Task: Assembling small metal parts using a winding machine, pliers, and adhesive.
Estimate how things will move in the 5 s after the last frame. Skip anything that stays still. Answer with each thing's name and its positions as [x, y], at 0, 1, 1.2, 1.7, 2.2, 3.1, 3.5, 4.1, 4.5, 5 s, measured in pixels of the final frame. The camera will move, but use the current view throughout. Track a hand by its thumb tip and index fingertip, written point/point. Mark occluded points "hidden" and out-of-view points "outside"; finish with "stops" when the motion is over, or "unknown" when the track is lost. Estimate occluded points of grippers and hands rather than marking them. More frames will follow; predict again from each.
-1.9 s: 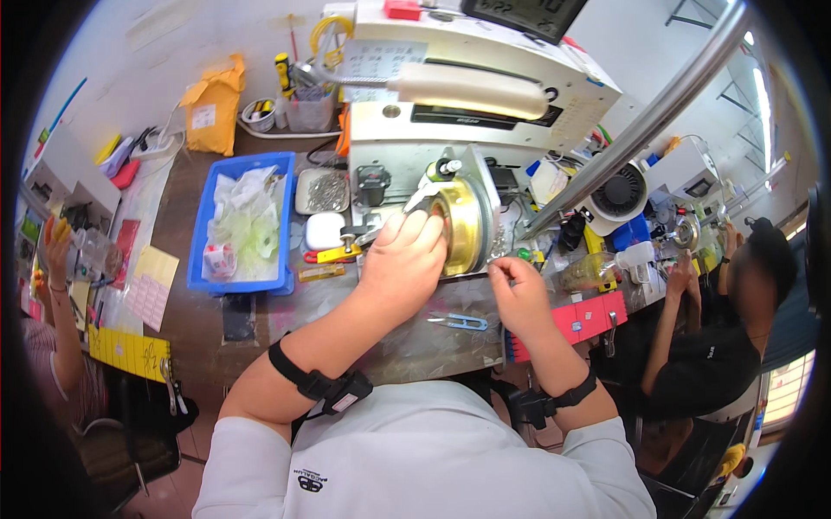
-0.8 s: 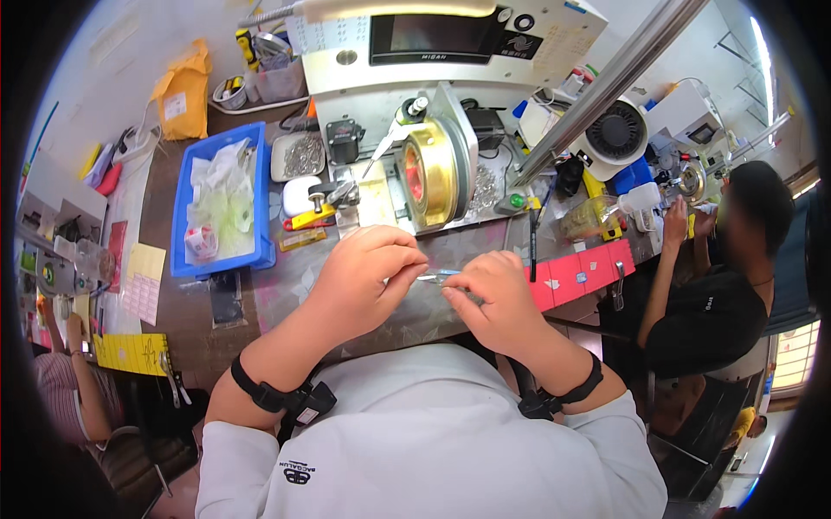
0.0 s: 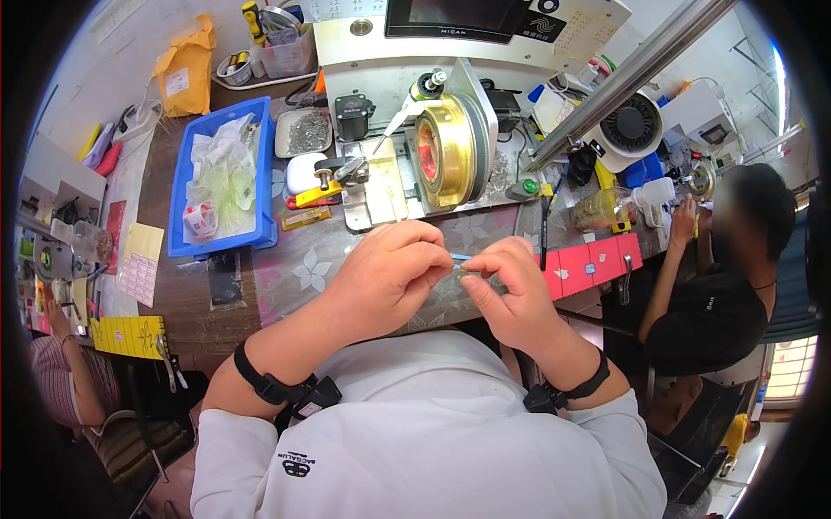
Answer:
thin line with small metal hook: [458, 270] [555, 151] [533, 152] hidden hidden [691, 273] [763, 159] hidden hidden [735, 34]
thin metal needle tool: hidden [415, 293] [413, 293] [425, 289] [438, 286] [460, 304] [453, 323] hidden hidden hidden
left hand: [434, 272]/[443, 266] [431, 296]/[437, 291] [428, 295]/[434, 291] [472, 296]/[473, 289] [456, 288]/[468, 287] [472, 301]/[479, 304] [467, 318]/[477, 322] [450, 334]/[455, 331] [449, 327]/[453, 321] [446, 339]/[450, 332]
right hand: [465, 284]/[467, 269] [561, 157]/[554, 176] [538, 154]/[534, 163] [495, 306]/[492, 294] [604, 296]/[602, 283] [689, 292]/[684, 276] [714, 278]/[702, 258] unknown

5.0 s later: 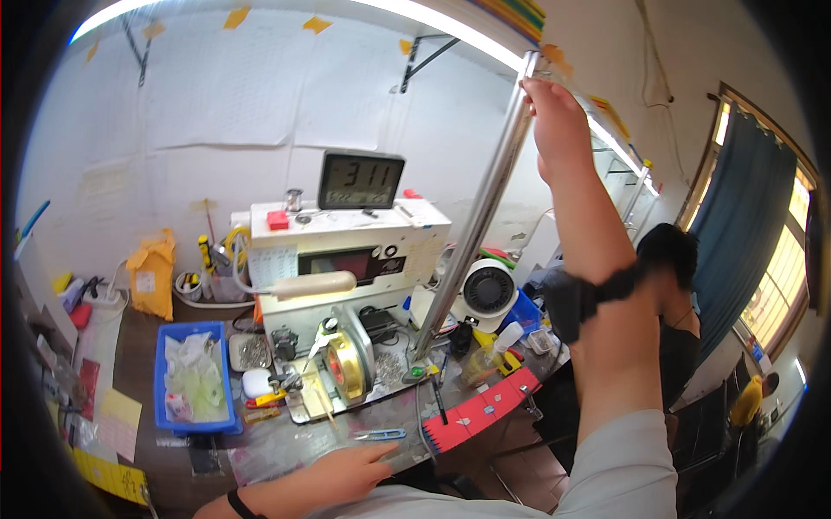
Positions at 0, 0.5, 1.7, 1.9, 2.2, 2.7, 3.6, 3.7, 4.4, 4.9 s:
thin line with small metal hook: [479, 222] [392, 408] [401, 420] [399, 426] [396, 422] [415, 422] hidden hidden hidden hidden
left hand: [382, 479]/[384, 474] [378, 425]/[379, 419] [389, 430]/[384, 429] [392, 431]/[387, 431] [391, 428]/[390, 430] [412, 430]/[408, 428] [418, 440]/[413, 438] [423, 448]/[421, 445] [423, 457]/[418, 457] [426, 475]/[422, 463]
right hand: [530, 82]/[521, 90] [411, 408]/[409, 407] [425, 419]/[418, 411] [409, 428]/[410, 417] [405, 425]/[407, 418] [421, 429]/[424, 425] [441, 450]/[440, 441] [431, 453]/[429, 443] [432, 460]/[431, 452] [521, 403]/[524, 397]

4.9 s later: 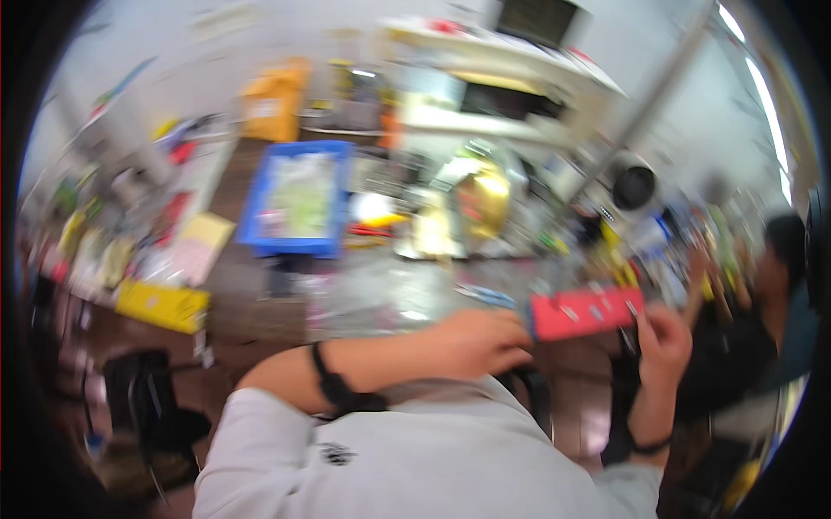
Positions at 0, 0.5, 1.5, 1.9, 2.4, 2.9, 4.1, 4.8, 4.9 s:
thin line with small metal hook: hidden [713, 376] [624, 322] hidden hidden hidden hidden hidden hidden
left hand: [521, 360]/[522, 345] [515, 373]/[515, 364] [510, 371]/[513, 365] [516, 366]/[517, 359] [519, 359]/[524, 349] [540, 415]/[527, 406] [470, 311]/[469, 301] stops
right hand: [639, 323]/[646, 317] [731, 373]/[740, 365] [626, 327]/[626, 324] [633, 330]/[635, 328] [620, 313]/[617, 312] [517, 266]/[519, 256] [481, 300]/[481, 294] [473, 301]/[469, 301] [475, 301]/[472, 300]

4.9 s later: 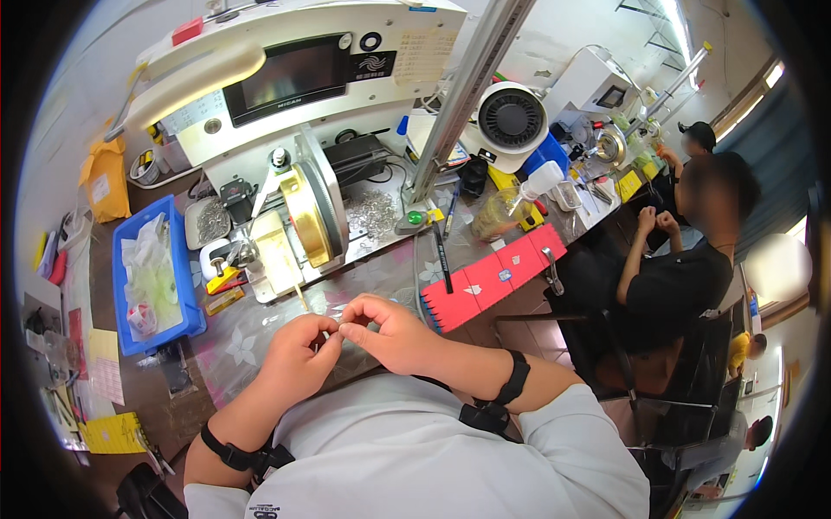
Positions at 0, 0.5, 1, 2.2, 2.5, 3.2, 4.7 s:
thin line with small metal hook: [339, 327] [340, 333] [346, 319] [265, 229] [274, 232] [270, 242] hidden
left hand: [340, 342]/[336, 334] [334, 340]/[330, 335] [339, 334]/[335, 330] [257, 265]/[254, 260] [273, 271]/[273, 267] [202, 275]/[201, 271] [346, 355]/[319, 360]
right hand: [345, 331]/[344, 327] [351, 340]/[354, 333] [354, 324]/[353, 320] [362, 319]/[360, 319] [363, 326]/[363, 325] [268, 253]/[270, 257] [461, 338]/[461, 334]

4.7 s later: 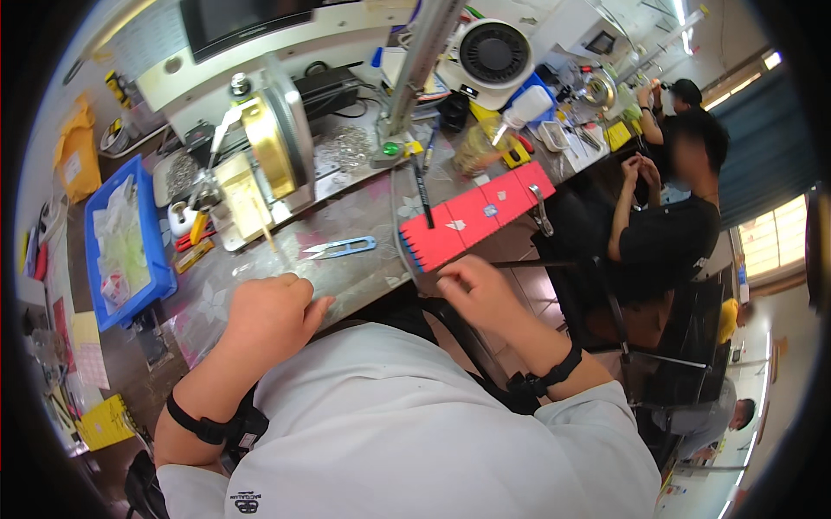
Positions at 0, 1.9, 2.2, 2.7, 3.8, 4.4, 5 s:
thin line with small metal hook: hidden [443, 301] [338, 213] hidden [366, 269] outside hidden
left hand: [323, 303]/[295, 311] [434, 309]/[441, 301] [332, 221]/[331, 212] [325, 278]/[331, 269] [355, 278]/[345, 273] [355, 297]/[341, 274] [352, 315]/[352, 295]
right hand: [448, 281]/[448, 277] [446, 310]/[450, 301] [526, 264]/[522, 263] [498, 304]/[488, 299] [382, 286]/[386, 270] [500, 74]/[513, 66] unknown

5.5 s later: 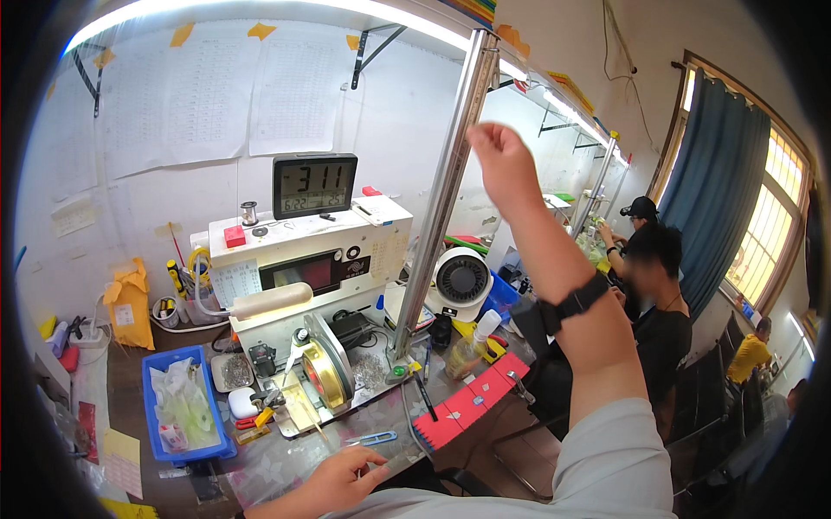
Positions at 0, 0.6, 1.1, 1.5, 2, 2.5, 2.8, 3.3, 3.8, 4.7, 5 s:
thin line with small metal hook: hidden hidden [480, 56] [488, 60] [439, 285] [417, 332] [415, 335] hidden hidden hidden hidden
left hand: [386, 473]/[385, 465] [388, 478]/[386, 469] [382, 477]/[382, 469] [382, 478]/[382, 471] [381, 481]/[380, 473] [384, 481]/[383, 474] [387, 478]/[385, 470] [390, 465]/[385, 455] [364, 430]/[364, 431] [327, 400]/[331, 389] [310, 417]/[304, 414]
right hand: [470, 135]/[478, 134] [562, 193]/[564, 201] [482, 58]/[488, 71] [488, 63]/[492, 75] [447, 281]/[441, 288] [421, 330]/[420, 340] [418, 333]/[418, 343] [397, 356]/[392, 368] [387, 417]/[391, 412] [336, 382]/[329, 378] [357, 370]/[350, 368]

